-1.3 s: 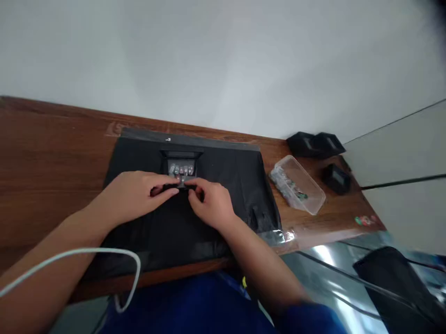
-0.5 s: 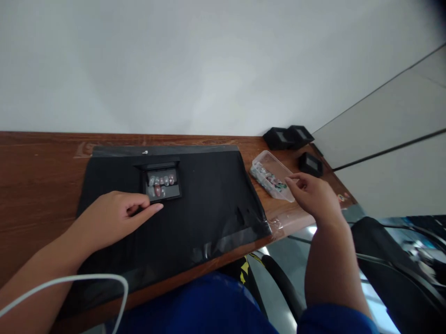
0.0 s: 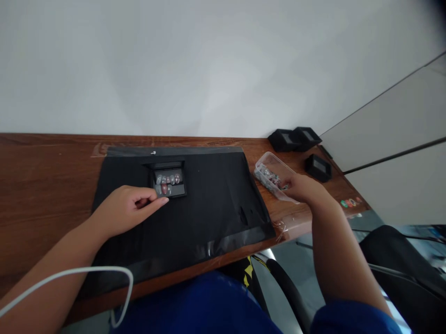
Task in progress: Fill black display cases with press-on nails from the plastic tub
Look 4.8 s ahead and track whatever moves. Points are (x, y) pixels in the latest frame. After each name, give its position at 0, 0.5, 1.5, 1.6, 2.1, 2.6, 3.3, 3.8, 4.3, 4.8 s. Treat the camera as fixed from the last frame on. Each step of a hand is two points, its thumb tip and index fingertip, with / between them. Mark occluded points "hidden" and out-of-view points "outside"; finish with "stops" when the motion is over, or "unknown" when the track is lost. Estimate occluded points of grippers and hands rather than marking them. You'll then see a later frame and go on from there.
gray press-on nail: hidden hidden (239, 181) (220, 183) (167, 188) hidden hidden hidden hidden hidden
left hand: (164, 199)/(141, 213) (162, 196)/(143, 211) (165, 200)/(148, 213) (166, 200)/(149, 214) (167, 196)/(150, 212) (184, 238)/(178, 233) (177, 221)/(167, 230) (176, 221)/(165, 231) (178, 222)/(168, 229) (179, 222)/(169, 230)
right hand: (278, 192)/(279, 190) (280, 184)/(288, 189) (236, 186)/(235, 176) (220, 187)/(216, 178) (174, 190)/(164, 195) (191, 181)/(186, 182) (190, 182)/(185, 184) (276, 162)/(279, 165) (262, 177)/(261, 171) (267, 169)/(269, 172)

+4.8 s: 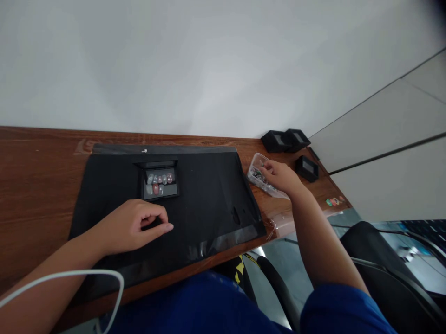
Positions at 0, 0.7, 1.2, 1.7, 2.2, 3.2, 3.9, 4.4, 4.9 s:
right hand: (260, 169)/(262, 172) (266, 169)/(268, 172) (265, 164)/(266, 175) (258, 170)/(256, 171) (249, 177)/(252, 178) (249, 184)/(252, 184) (257, 178)/(260, 175) (260, 183)/(260, 173) (255, 185)/(254, 184)

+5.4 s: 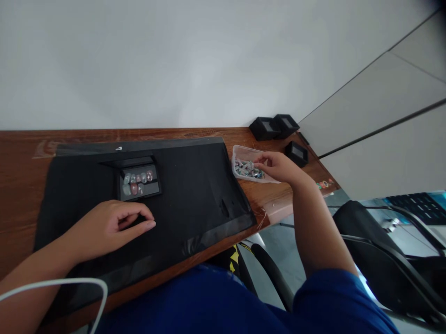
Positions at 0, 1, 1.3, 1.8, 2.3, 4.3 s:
silver glitter press-on nail: hidden hidden (260, 161) (207, 189) (147, 189) (146, 190)
left hand: (151, 222)/(146, 226) (153, 220)/(146, 226) (151, 222)/(145, 227) (153, 224)/(148, 228) (141, 213)/(128, 224) (124, 186)/(121, 178)
right hand: (253, 166)/(253, 167) (255, 164)/(258, 169) (258, 161)/(260, 170) (208, 190)/(211, 192) (141, 196)/(152, 193) (183, 251)/(183, 239)

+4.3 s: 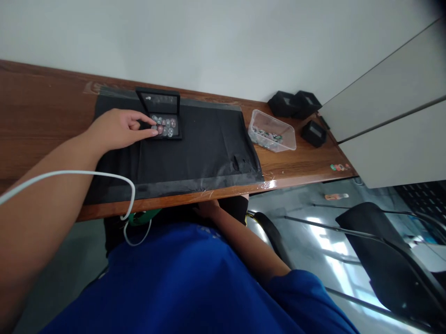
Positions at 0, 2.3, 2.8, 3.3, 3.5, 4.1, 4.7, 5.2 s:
left hand: (152, 127)/(148, 126) (152, 129)/(147, 123) (154, 130)/(152, 128) (155, 136)/(155, 134) (155, 135)/(154, 136) (155, 137)/(154, 139) (156, 138)/(154, 139) (151, 128)/(151, 134)

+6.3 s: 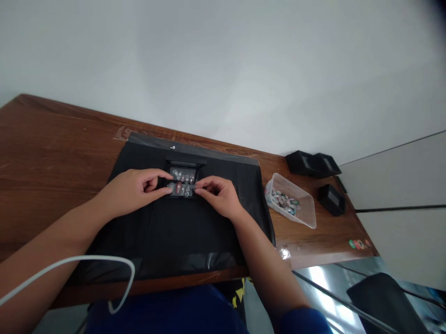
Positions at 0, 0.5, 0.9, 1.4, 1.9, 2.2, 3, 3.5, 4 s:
left hand: (169, 189)/(167, 183) (170, 188)/(168, 186) (170, 190)/(168, 186) (169, 190)/(168, 186) (170, 189)/(169, 180) (172, 188)/(172, 175) (173, 189)/(174, 174) stops
right hand: (192, 191)/(195, 187) (193, 190)/(191, 190) (192, 192)/(191, 185) (191, 195)/(189, 180) (192, 195)/(188, 184) (191, 195)/(188, 184) (191, 194)/(190, 185) stops

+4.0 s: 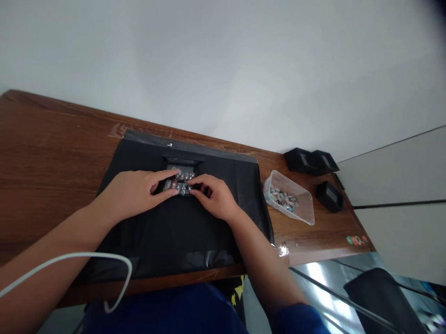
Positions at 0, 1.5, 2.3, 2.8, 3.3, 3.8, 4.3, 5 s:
left hand: (174, 187)/(173, 172) (166, 189)/(168, 173) (168, 187)/(172, 175) (169, 187)/(172, 179) (170, 182)/(172, 176) (169, 183)/(171, 170) (171, 187)/(172, 174) (166, 182)/(169, 173)

